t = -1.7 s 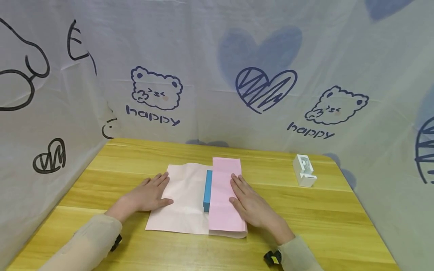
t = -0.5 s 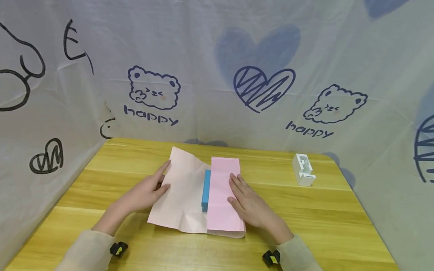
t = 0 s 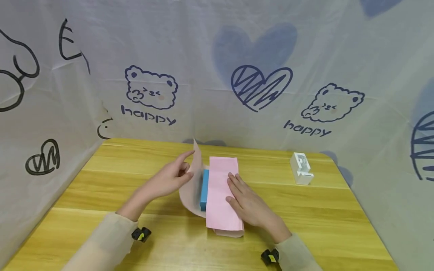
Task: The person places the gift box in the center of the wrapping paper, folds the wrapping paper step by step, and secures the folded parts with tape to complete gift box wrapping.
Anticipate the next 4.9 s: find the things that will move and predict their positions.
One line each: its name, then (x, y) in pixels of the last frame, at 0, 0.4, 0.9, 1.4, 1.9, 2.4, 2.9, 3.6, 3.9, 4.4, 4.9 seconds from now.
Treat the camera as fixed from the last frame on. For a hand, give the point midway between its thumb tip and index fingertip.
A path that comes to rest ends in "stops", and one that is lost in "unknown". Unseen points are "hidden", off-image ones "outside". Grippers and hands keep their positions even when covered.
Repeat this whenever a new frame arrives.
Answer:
left hand: (194, 161) (208, 161) (225, 171) (226, 178) (223, 188) (220, 186) (209, 164) (206, 163) stops

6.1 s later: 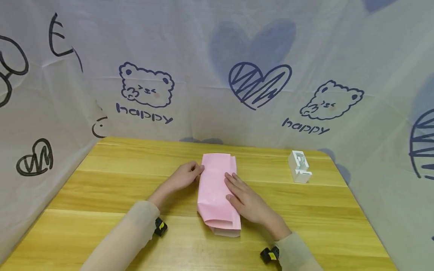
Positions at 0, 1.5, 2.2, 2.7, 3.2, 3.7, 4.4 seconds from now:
left hand: (201, 170) (203, 212) (202, 212) (197, 217) (197, 219) (191, 220) (197, 224)

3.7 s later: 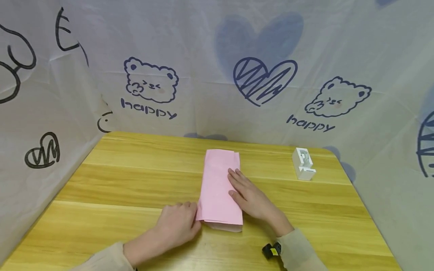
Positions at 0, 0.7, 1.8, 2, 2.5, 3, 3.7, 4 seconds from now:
left hand: (194, 214) (199, 219) (201, 204) (201, 207) (200, 211) (200, 215) (200, 200) (211, 180)

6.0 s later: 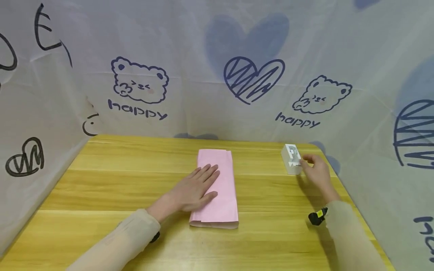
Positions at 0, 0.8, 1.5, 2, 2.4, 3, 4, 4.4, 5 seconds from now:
piece of clear tape: hidden hidden hidden hidden hidden hidden (293, 171) (293, 174) (260, 175)
right hand: (296, 157) (293, 160) (292, 160) (291, 161) (290, 162) (290, 165) (287, 171) (287, 173) (257, 174)

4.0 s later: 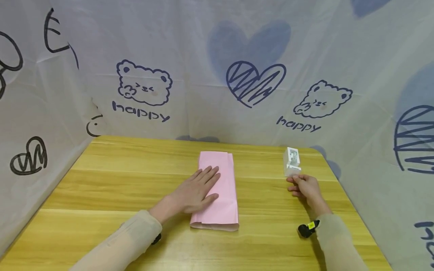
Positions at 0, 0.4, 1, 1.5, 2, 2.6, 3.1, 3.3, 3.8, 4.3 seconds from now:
piece of clear tape: (294, 174) (294, 177) (261, 178) (233, 177) (229, 176) (228, 178) (229, 178) (230, 178) stops
right hand: (288, 175) (287, 177) (258, 177) (235, 177) (229, 176) (230, 177) (231, 174) (231, 175) (232, 173) (233, 179)

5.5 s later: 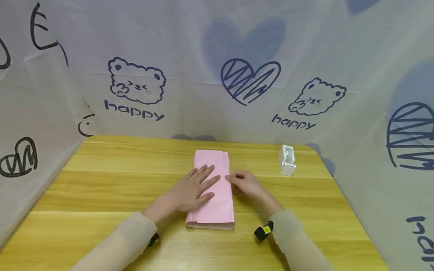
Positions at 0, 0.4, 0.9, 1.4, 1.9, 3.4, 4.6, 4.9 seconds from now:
left hand: (216, 182) (215, 181) (213, 183) (214, 191) (212, 193) (207, 186) (203, 188) (203, 187)
right hand: (226, 178) (227, 176) (227, 180) (225, 192) (223, 190) (219, 186) stops

